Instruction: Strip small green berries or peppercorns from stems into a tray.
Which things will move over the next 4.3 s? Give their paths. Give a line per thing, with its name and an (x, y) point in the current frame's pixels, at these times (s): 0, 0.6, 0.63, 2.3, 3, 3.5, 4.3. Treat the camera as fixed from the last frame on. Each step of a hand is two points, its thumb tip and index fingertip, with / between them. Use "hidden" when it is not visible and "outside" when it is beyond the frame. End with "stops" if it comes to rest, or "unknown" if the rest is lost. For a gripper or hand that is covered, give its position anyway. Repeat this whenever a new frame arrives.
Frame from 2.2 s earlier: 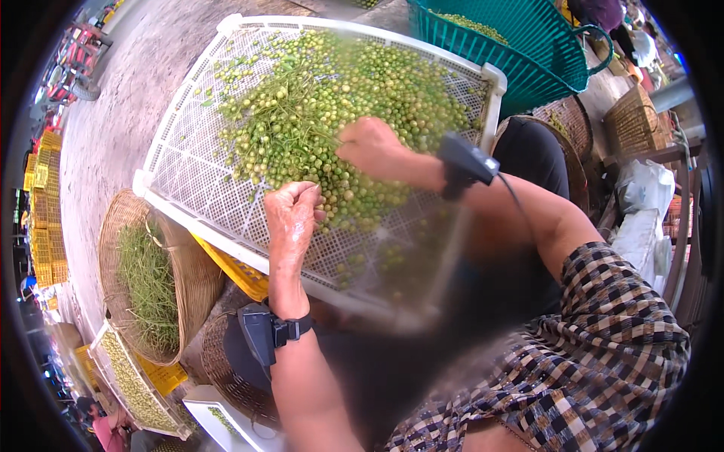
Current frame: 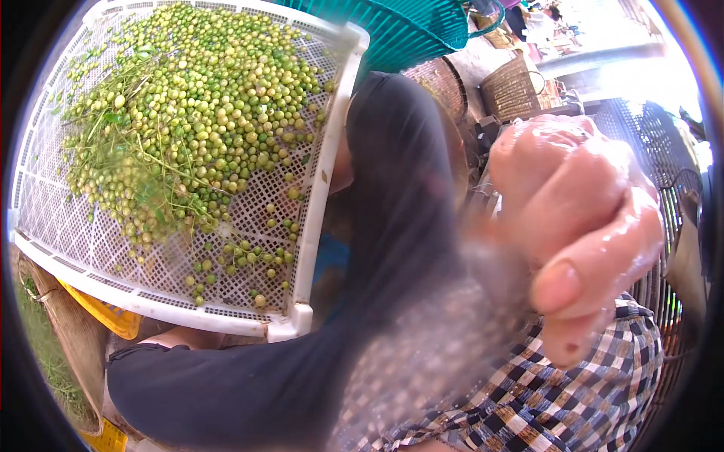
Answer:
left hand: outside/(174, 444) (222, 390)/(222, 320) (228, 386)/(230, 315) unknown
right hand: (539, 351)/(538, 315) (652, 323)/(665, 305) (655, 314)/(661, 303) (211, 158)/(215, 160) (188, 105)/(190, 109) (183, 135)/(186, 135) (188, 134)/(194, 133)

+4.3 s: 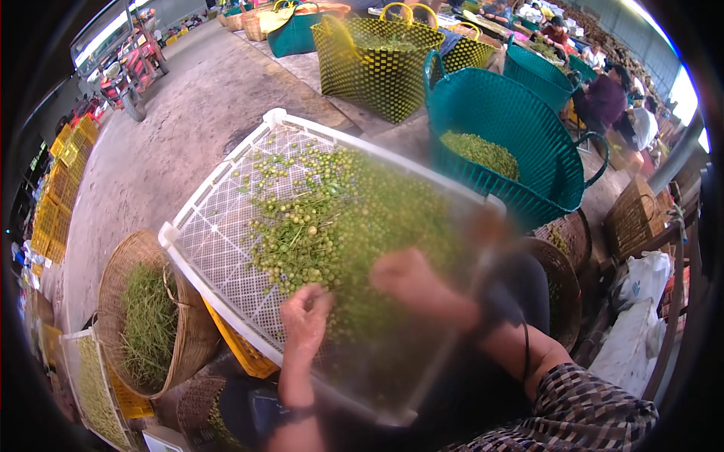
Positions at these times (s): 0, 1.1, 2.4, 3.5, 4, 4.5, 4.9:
bunch of thin green stems: hidden (319, 292) (324, 288) hidden hidden hidden (302, 263)
left hand: (333, 301)/(330, 290) (324, 290)/(333, 289) (335, 289)/(341, 292) (321, 280)/(327, 284) (309, 291)/(311, 283) (308, 290)/(306, 269) (333, 271)/(321, 279)
right hand: (375, 281)/(378, 280) (345, 297)/(343, 284) (349, 296)/(348, 301) (357, 307)/(349, 313) (327, 303)/(333, 301) (336, 280)/(337, 279) (373, 287)/(381, 290)

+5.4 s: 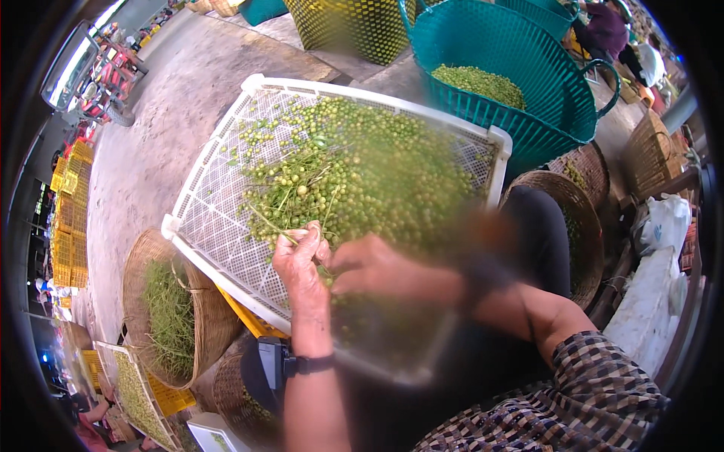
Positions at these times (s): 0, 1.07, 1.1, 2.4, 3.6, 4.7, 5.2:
bunch of thin green stems: (292, 238) (310, 226) (306, 227) (281, 253) (293, 248) (287, 246) (270, 251)
left hand: (314, 228)/(307, 235) (324, 218)/(323, 216) (323, 217)/(324, 215) (290, 230)/(299, 242) (305, 224)/(313, 239) (295, 224)/(304, 235) (271, 228)/(283, 240)
right hand: (340, 291)/(335, 279) (373, 237)/(377, 232) (373, 234)/(376, 230) (357, 249)/(371, 251) (368, 232)/(366, 238) (369, 233)/(364, 237) (365, 271)/(370, 274)

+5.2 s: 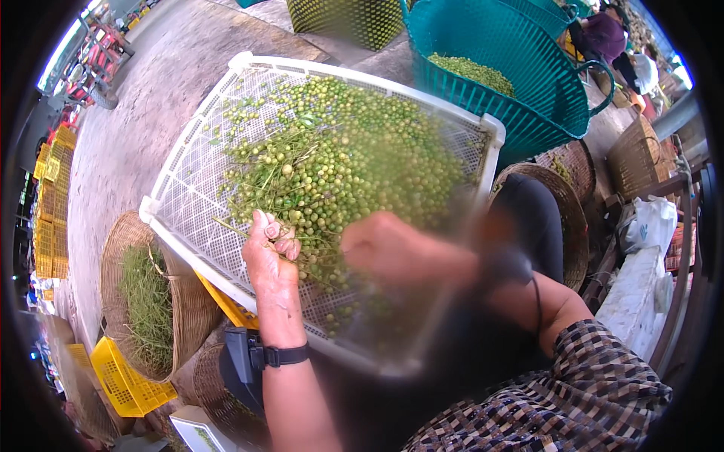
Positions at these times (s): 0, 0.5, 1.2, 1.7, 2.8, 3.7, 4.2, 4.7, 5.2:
bunch of thin green stems: (251, 234) (322, 224) (308, 234) (297, 236) (286, 242) (290, 237) (324, 242) (261, 246) (271, 249)
left hand: (253, 209)/(265, 222) (345, 223)/(342, 212) (335, 218)/(343, 230) (301, 207)/(313, 226) (270, 216)/(281, 219) (327, 225)/(327, 233) (346, 252)/(347, 261) (287, 240)/(291, 247) (301, 244)/(304, 252)
right hand: (353, 255)/(358, 259) (358, 215)/(359, 224) (369, 197)/(365, 186) (366, 196)/(363, 201) (338, 273)/(333, 261) (347, 240)/(349, 244) (361, 241)/(366, 244) (374, 203)/(378, 208) (333, 244)/(333, 243)

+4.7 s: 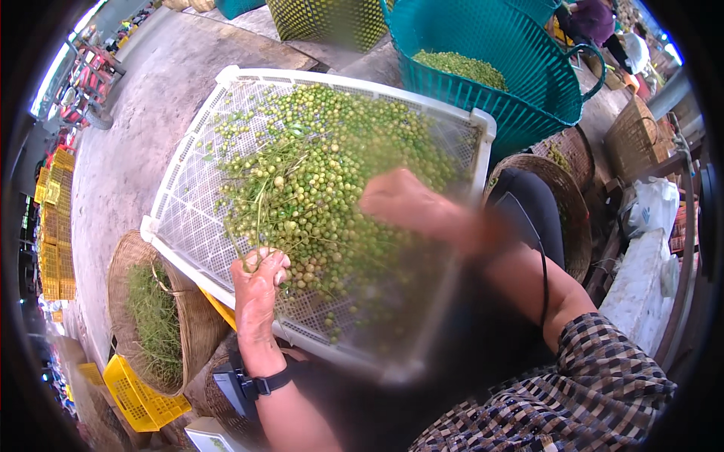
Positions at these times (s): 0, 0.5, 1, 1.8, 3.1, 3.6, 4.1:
bunch of thin green stems: (256, 260) (266, 263) (150, 284) hidden hidden hidden hidden
left hand: (281, 252)/(285, 259) (295, 256)/(298, 263) (150, 290)/(155, 304) (249, 294)/(257, 285) (320, 273)/(323, 285) (321, 277)/(314, 279) (306, 280)/(305, 283)
right hand: (364, 210)/(369, 214) (326, 254)/(326, 252) (347, 224)/(349, 219) (339, 237)/(343, 235) (350, 248)/(349, 241) (334, 276)/(331, 272) (354, 269)/(352, 264)

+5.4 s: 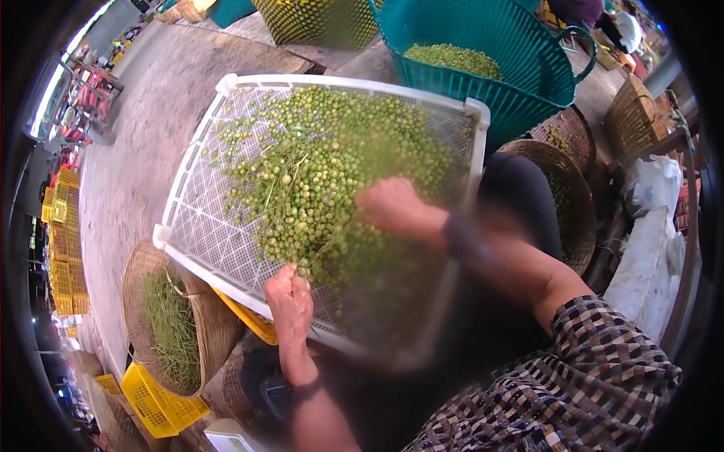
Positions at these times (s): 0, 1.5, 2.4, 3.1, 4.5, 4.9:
small green sprig: (305, 267) (325, 263) (334, 269) hidden hidden hidden
left hand: (298, 275)/(308, 278) (325, 270)/(333, 277) (337, 275)/(344, 279) (153, 332)/(146, 329) (239, 252)/(245, 255) (253, 247)/(260, 246)
right hand: (367, 213)/(371, 209) (343, 256)/(326, 245) (344, 264)/(342, 264) (363, 241)/(371, 238) (350, 271)/(356, 273) (330, 291)/(314, 257)

